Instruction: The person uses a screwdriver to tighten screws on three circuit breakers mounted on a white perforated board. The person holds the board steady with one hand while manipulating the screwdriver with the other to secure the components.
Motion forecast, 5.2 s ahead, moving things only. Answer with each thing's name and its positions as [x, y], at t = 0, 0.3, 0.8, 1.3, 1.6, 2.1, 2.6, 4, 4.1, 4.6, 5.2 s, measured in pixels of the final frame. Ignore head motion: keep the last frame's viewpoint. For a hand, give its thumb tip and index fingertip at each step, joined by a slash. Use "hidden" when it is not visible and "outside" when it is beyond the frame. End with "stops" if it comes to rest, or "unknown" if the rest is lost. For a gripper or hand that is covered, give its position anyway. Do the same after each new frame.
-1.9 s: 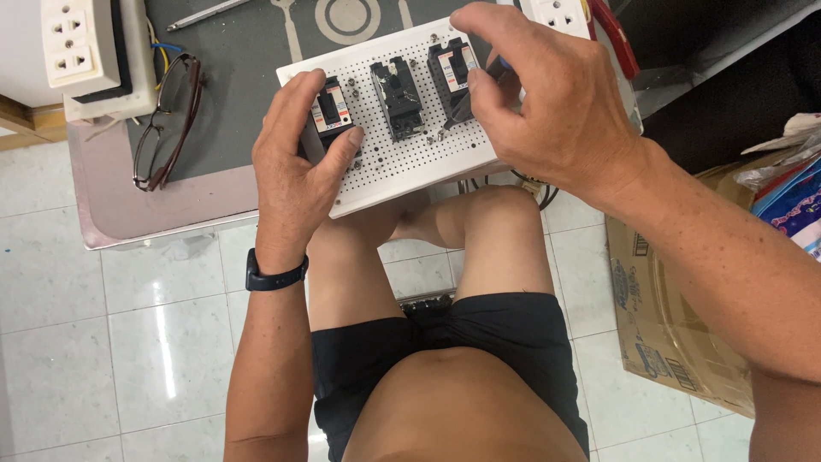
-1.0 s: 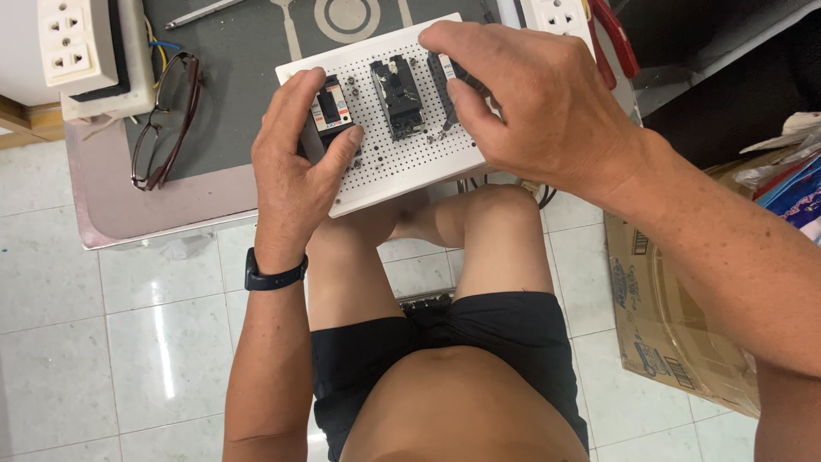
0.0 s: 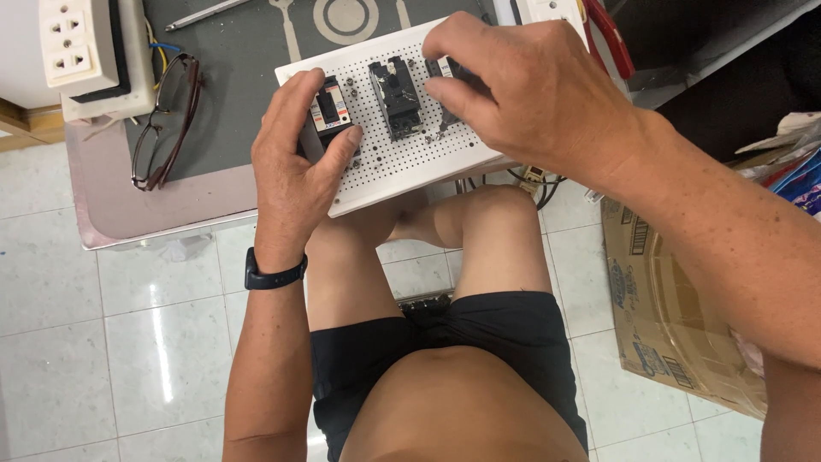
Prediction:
right hand: [437, 80]/[441, 54] [442, 78]/[429, 45] [464, 76]/[444, 29] [451, 76]/[437, 35] [445, 75]/[451, 45] [463, 84]/[491, 59] [436, 84]/[432, 53] [438, 79]/[406, 36] [425, 76]/[418, 26] [470, 79]/[476, 54] [432, 76]/[423, 46]

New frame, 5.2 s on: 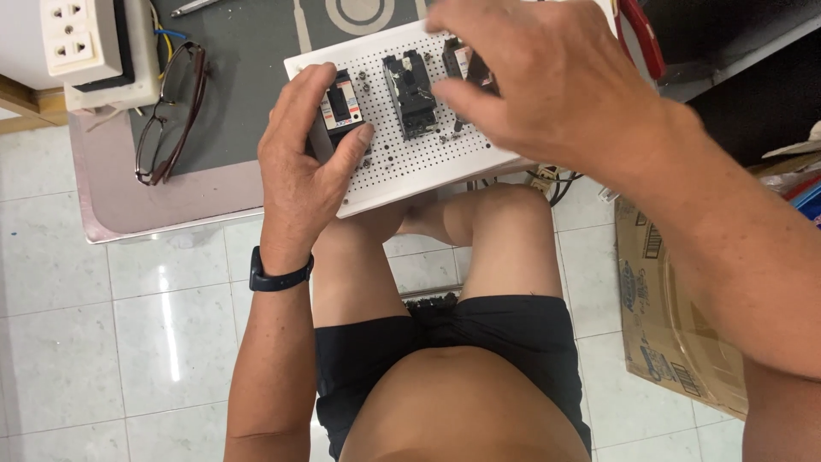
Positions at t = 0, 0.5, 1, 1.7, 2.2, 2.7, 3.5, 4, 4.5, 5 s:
white perforated board with three circuit breakers: [404, 110] [406, 109] [407, 108] [408, 108] [407, 108] [396, 114] [407, 112] [414, 111] [423, 109] [415, 109]
black screwdriver with blue cap: [477, 83] [514, 104] [504, 111] [479, 104] [453, 101] [448, 80] [462, 82] [469, 83] outside [668, 3]
left hand: [369, 125]/[331, 67] [369, 125]/[332, 69] [365, 122]/[331, 68] [366, 121]/[333, 69] [365, 124]/[333, 71] [335, 115]/[309, 62] [311, 110]/[303, 66] [321, 108]/[310, 70] [338, 114]/[327, 74] [386, 155]/[317, 51]
right hand: [452, 74]/[444, 42] [519, 63]/[515, 35] [500, 77]/[494, 54] [479, 86]/[445, 40] [435, 87]/[398, 44] [434, 85]/[400, 26] [442, 86]/[402, 35] [445, 73]/[435, 30] outside [714, 2]/outside

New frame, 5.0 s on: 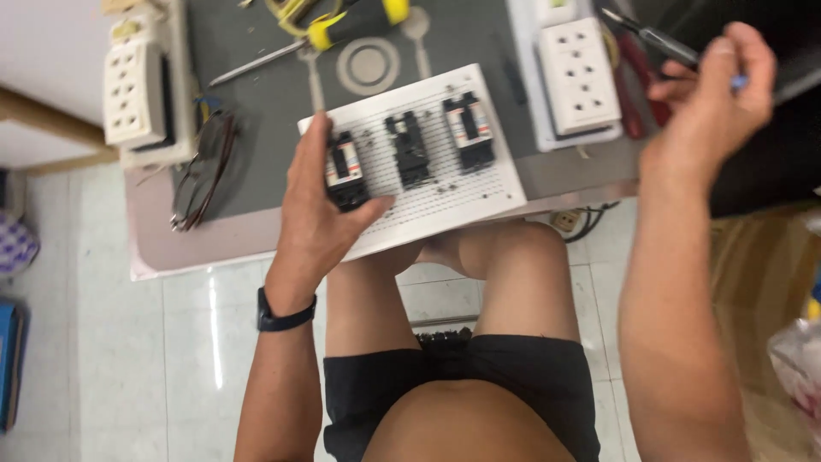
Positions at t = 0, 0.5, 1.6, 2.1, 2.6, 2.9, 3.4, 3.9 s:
white perforated board with three circuit breakers: [412, 162] [412, 168] [407, 157] [410, 165] [416, 174] [409, 174] outside outside
black screwdriver with blue cap: [673, 49] [664, 60] [657, 58] [655, 59] [662, 66] [657, 65] [659, 59] [664, 48]
left hand: [387, 203]/[321, 116] [388, 203]/[333, 139] [386, 202]/[328, 150] [385, 203]/[328, 145] [385, 207]/[334, 129] [379, 212]/[328, 133] outside outside
right hand: [721, 47]/[731, 29] [713, 54]/[710, 40] [708, 53]/[702, 41] [703, 54]/[697, 42] [698, 56]/[700, 50] [700, 56]/[702, 40] [707, 52]/[708, 33] [705, 52]/[704, 29]

